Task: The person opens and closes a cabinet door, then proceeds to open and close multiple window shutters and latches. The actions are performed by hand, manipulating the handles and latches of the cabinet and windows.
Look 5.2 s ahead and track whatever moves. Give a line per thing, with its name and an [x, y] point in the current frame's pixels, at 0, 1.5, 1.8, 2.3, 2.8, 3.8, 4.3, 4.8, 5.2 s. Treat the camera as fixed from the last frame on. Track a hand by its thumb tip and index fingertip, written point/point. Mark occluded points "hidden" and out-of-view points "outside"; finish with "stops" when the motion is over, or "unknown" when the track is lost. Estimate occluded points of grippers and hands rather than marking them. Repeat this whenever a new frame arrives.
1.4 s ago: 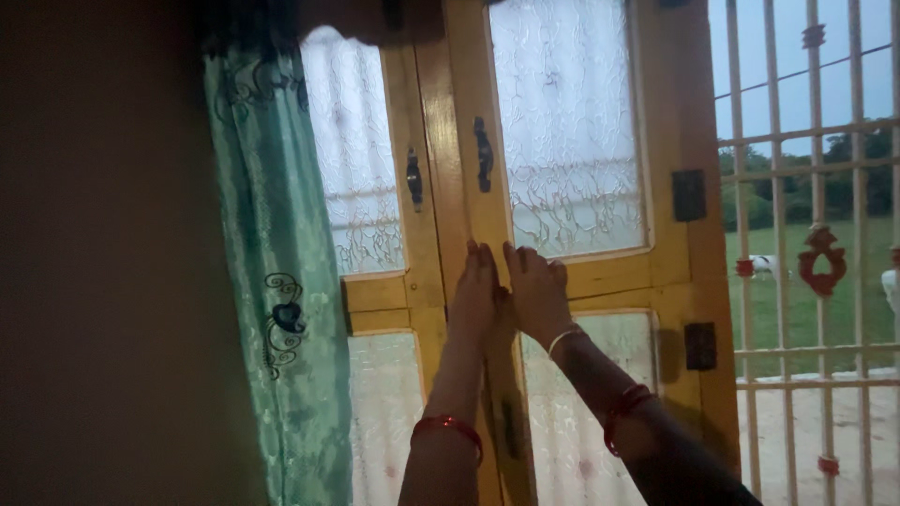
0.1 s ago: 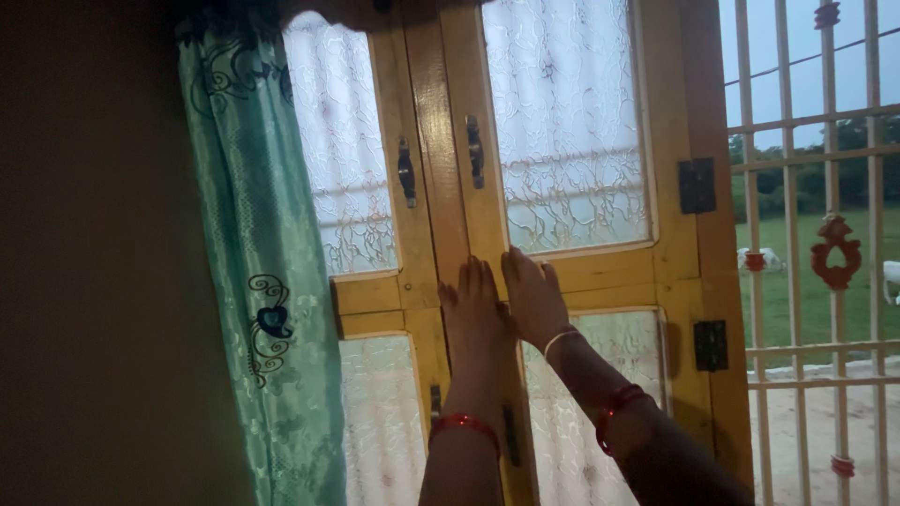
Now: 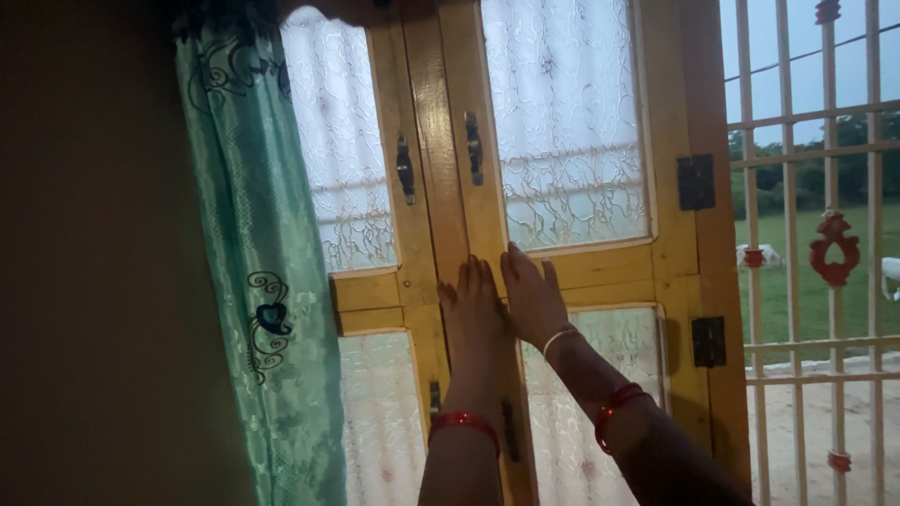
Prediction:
left hand: [497, 301]/[481, 260] [494, 300]/[481, 255] [498, 274]/[480, 240] [507, 263]/[484, 201] [507, 242]/[488, 204] [596, 263]/[543, 225] [762, 253]/[676, 196] outside outside
right hand: [503, 300]/[508, 254] [493, 210]/[480, 146] [497, 211]/[477, 142] [484, 194]/[481, 146] [490, 204]/[484, 165] [604, 264]/[631, 204] [776, 254]/[802, 181] outside outside

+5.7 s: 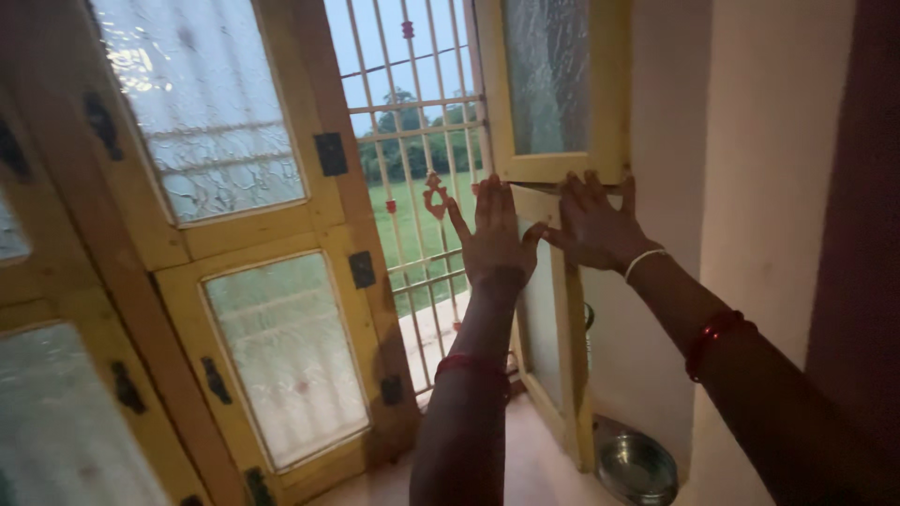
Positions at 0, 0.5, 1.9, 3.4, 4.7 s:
short yellow window shutter with frosted glass: [548, 323] [548, 323] [547, 291] [469, 310] [456, 311]
left hand: [540, 223]/[501, 182] [570, 253]/[533, 213] [580, 336]/[570, 297] [445, 352]/[435, 319] [410, 368]/[401, 326]
right hand: [542, 234]/[564, 181] [572, 268]/[587, 215] [560, 365]/[560, 306] [450, 364]/[448, 341] [411, 358]/[405, 333]

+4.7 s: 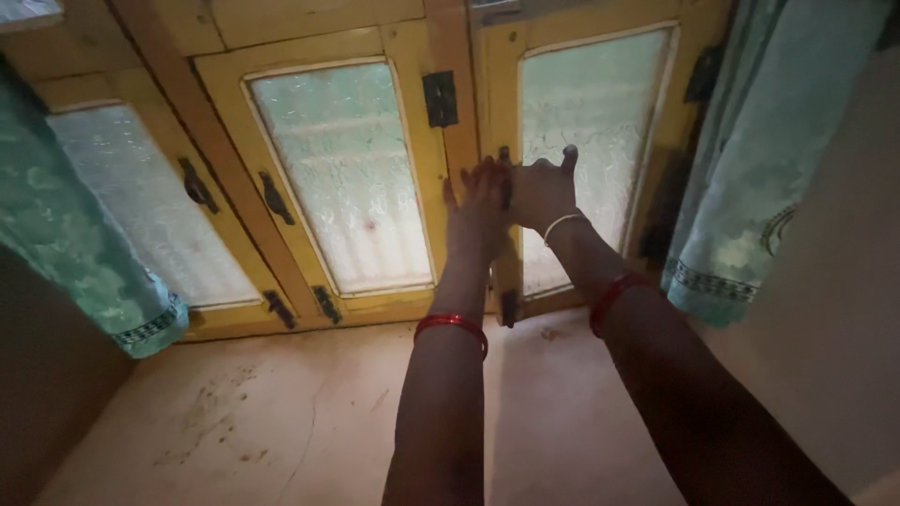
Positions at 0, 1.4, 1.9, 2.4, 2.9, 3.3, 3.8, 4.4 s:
short yellow window shutter with frosted glass: [588, 157] [603, 128] [587, 127] [588, 124] [610, 148] [651, 204] stops
left hand: [503, 222]/[502, 163] [486, 206]/[489, 159] [485, 202]/[487, 162] [487, 203]/[492, 161] [491, 200]/[489, 167] [508, 197]/[503, 145] [528, 170]/[517, 106] [614, 76]/outside
right hand: [508, 210]/[508, 175] [501, 182]/[497, 166] [502, 171]/[500, 173] [502, 175]/[504, 179] [514, 200]/[501, 161] [517, 201]/[520, 152] [539, 169]/[549, 113] [617, 81]/outside

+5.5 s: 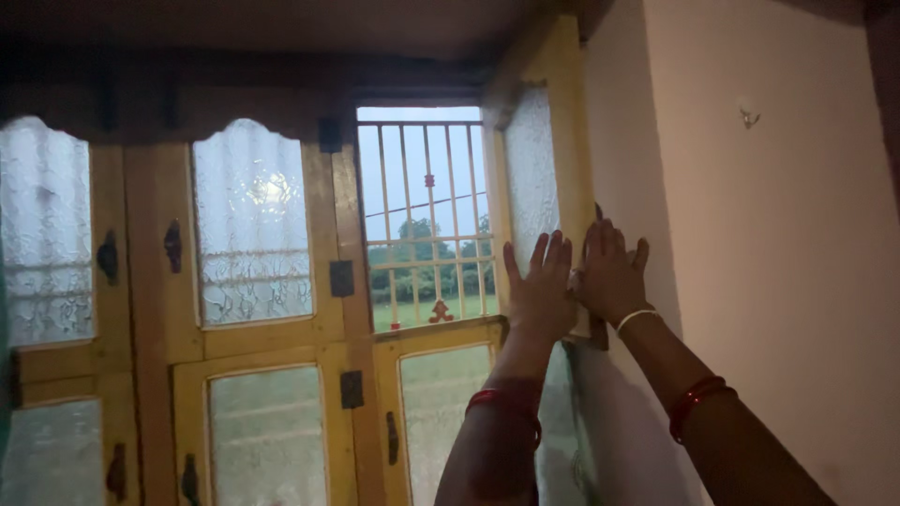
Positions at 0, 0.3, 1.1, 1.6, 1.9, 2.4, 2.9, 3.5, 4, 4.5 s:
tall yellow window shutter with arched frosted glass: [541, 176] [541, 177] [508, 181] [480, 207] [468, 215] [449, 216] [446, 227] [445, 228] [442, 242] [440, 250]
left hand: [571, 288]/[564, 239] [575, 289]/[569, 238] [533, 275]/[519, 227] [470, 297]/[453, 253] [443, 309]/[433, 265] [425, 342]/[413, 302] [427, 353]/[415, 324] [421, 355]/[411, 327] stops
right hand: [572, 283]/[597, 226] [576, 283]/[598, 228] [538, 278]/[531, 240] [472, 278]/[472, 231] [440, 277]/[449, 228] [438, 323]/[434, 289] [449, 353]/[443, 319] [442, 356]/[439, 321] [438, 358]/[436, 319] [436, 364]/[434, 318]

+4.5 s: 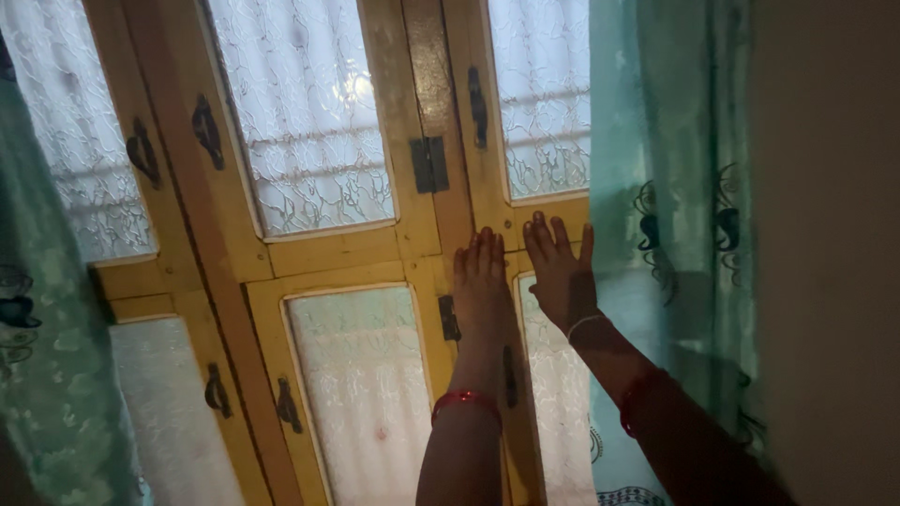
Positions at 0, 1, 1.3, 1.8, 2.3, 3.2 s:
tall yellow window shutter with arched frosted glass: [541, 105] [568, 111] stops
left hand: [504, 276]/[496, 229] [513, 275]/[496, 231] [512, 279]/[489, 233] [506, 278]/[484, 234] [542, 295]/[459, 214] [247, 387]/[117, 299]
right hand: [531, 287]/[529, 223] [527, 279]/[534, 225] [521, 276]/[530, 224] [527, 276]/[535, 214] [532, 280]/[540, 201] [273, 386]/[292, 264]

